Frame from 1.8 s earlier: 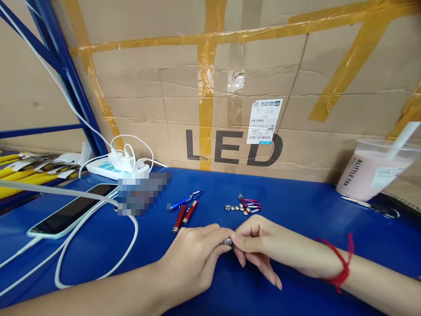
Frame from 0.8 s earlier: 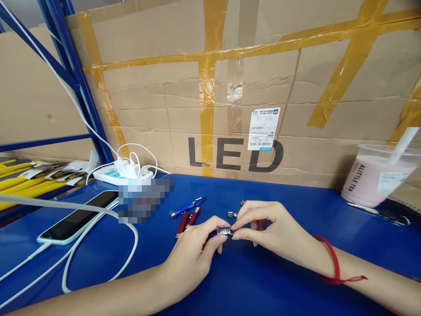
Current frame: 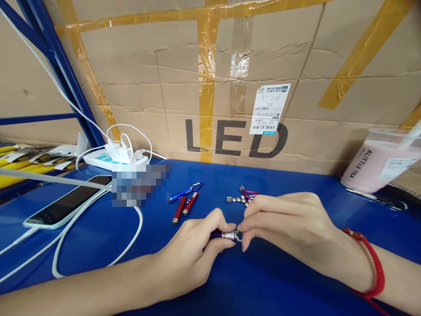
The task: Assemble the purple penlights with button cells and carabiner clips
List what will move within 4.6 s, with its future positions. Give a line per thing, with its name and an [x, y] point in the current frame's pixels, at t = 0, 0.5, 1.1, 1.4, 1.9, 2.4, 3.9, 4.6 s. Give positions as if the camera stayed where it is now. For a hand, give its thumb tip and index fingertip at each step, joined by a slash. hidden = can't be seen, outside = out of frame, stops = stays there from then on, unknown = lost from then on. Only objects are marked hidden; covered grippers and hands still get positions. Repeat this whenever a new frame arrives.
purple penlight: [222, 234] [227, 240] [219, 232] [221, 224] [226, 234] [229, 248] [213, 230] [216, 233]
silver penlight end cap: [239, 235] [239, 241] [234, 229] [236, 223] [240, 234] [236, 249] [232, 220] [236, 226]
left hand: [228, 236]/[224, 245] [225, 235]/[219, 253] [229, 231]/[224, 241] [233, 226]/[234, 231] [230, 234]/[233, 245] [229, 247]/[233, 265] [229, 226]/[231, 223] [229, 230]/[233, 228]
right hand: [245, 229]/[244, 238] [250, 232]/[241, 245] [230, 230]/[238, 234] [237, 226]/[241, 227] [241, 237]/[250, 238] [235, 244]/[252, 273] [234, 215]/[226, 219] [232, 225]/[223, 222]

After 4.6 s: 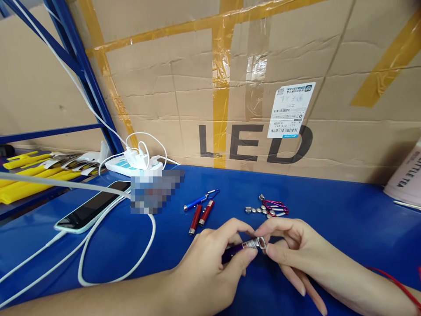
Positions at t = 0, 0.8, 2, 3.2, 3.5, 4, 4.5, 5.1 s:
purple penlight: [238, 250] [243, 241] [239, 244] [253, 272] [246, 264] [250, 263] [238, 252] [240, 248]
silver penlight end cap: [261, 243] [258, 240] [259, 241] [268, 274] [266, 268] [266, 264] [258, 245] hidden
left hand: [254, 248]/[257, 245] [249, 241]/[249, 254] [253, 244]/[262, 245] [259, 274]/[266, 290] [257, 266]/[265, 274] [259, 263]/[284, 255] [257, 251]/[265, 250] [258, 256]/[251, 240]
right hand: [258, 243]/[244, 236] [255, 235]/[240, 231] [259, 233]/[254, 247] [261, 269]/[274, 303] [258, 261]/[278, 310] [255, 264]/[269, 304] [257, 239]/[267, 268] [253, 240]/[236, 238]

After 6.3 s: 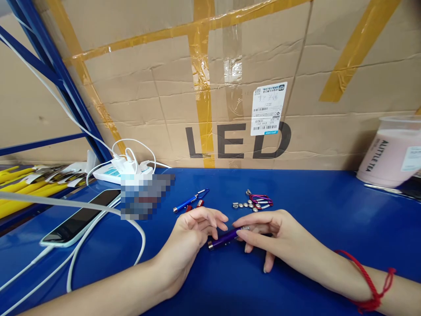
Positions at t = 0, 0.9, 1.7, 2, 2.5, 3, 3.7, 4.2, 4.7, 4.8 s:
purple penlight: [225, 239] [225, 240] [225, 241] [237, 237] [230, 236] [228, 237] [231, 245] [245, 273] [235, 257] [235, 261]
silver penlight end cap: hidden hidden hidden hidden hidden [246, 232] [252, 243] [271, 279] [256, 255] [257, 261]
left hand: [209, 244]/[213, 234] [213, 230]/[195, 232] [215, 232]/[213, 227] [231, 228]/[232, 239] [235, 236]/[237, 260] [235, 235]/[238, 255] [239, 245]/[247, 255] [256, 276]/[263, 288] [245, 257]/[250, 281] [243, 259]/[252, 279]
right hand: [235, 233]/[226, 223] [235, 233]/[225, 222] [234, 236]/[225, 227] [233, 237]/[225, 228] [237, 235]/[225, 226] [241, 238]/[239, 233] [249, 247]/[266, 262] [267, 288]/[271, 285] [259, 252]/[279, 283] [253, 258]/[284, 293]

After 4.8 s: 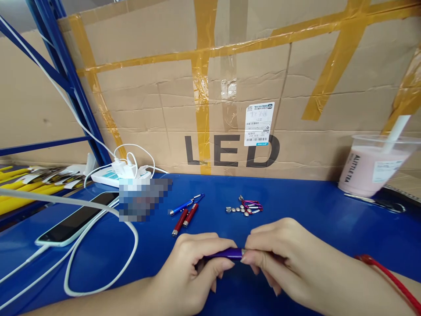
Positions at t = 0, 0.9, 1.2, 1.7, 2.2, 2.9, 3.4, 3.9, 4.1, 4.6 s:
purple penlight: [225, 255] [215, 231] [217, 233] [223, 245] [221, 247] [219, 238] [216, 228] stops
silver penlight end cap: [243, 254] [231, 224] [233, 228] [240, 245] [238, 246] [231, 237] [227, 227] [227, 226] [227, 224] [229, 228]
left hand: [232, 252]/[239, 271] [224, 229]/[232, 225] [225, 232]/[234, 230] [230, 247]/[239, 258] [226, 246]/[224, 254] [222, 243]/[235, 235] [215, 233]/[227, 225] [218, 232]/[227, 224] [217, 232]/[226, 226] [216, 236]/[227, 229]
right hand: [240, 251]/[265, 281] [231, 234]/[236, 227] [240, 230]/[236, 232] [237, 239]/[244, 253] [235, 243]/[237, 250] [222, 242]/[240, 249] [220, 222]/[230, 239] [223, 224]/[227, 226] [222, 227]/[224, 224] [225, 236]/[225, 224]

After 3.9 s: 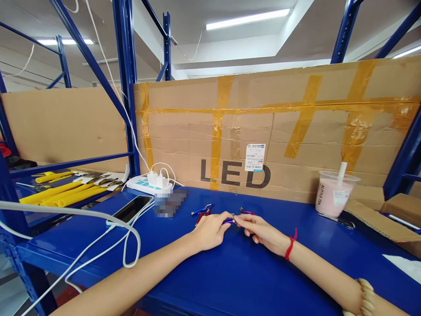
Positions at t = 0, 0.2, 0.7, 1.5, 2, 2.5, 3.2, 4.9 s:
purple penlight: [228, 221] [228, 221] [229, 222] [232, 222] [237, 221] [236, 217] [226, 212] [226, 207]
silver penlight end cap: [234, 220] [234, 219] [236, 221] [240, 222] [244, 221] [241, 216] [230, 213] hidden
left hand: [229, 223]/[234, 220] [228, 223]/[233, 221] [228, 224]/[234, 222] [233, 224]/[235, 227] [238, 223]/[242, 224] [236, 218]/[241, 219] [225, 214]/[229, 215] unknown
right hand: [232, 217]/[234, 222] [232, 219]/[232, 221] [234, 222]/[232, 221] [240, 220]/[237, 223] [245, 219]/[242, 223] [241, 215]/[241, 218] [229, 211]/[232, 215] [231, 194]/[229, 199]

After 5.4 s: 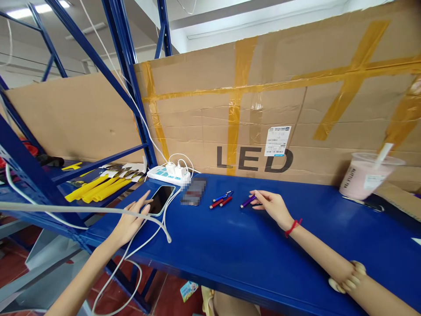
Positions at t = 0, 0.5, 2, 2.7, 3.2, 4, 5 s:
left hand: [148, 204]/[151, 191] [253, 278]/[251, 271] [245, 206]/[248, 208] [232, 199]/[235, 193] [231, 203]/[231, 196] [237, 196]/[227, 198] [235, 197]/[227, 198]
right hand: [253, 191]/[250, 194] [254, 192]/[250, 193] [248, 200]/[244, 201] [251, 198]/[250, 198] [251, 199]/[248, 198] [250, 201]/[246, 200] [251, 204]/[247, 202]

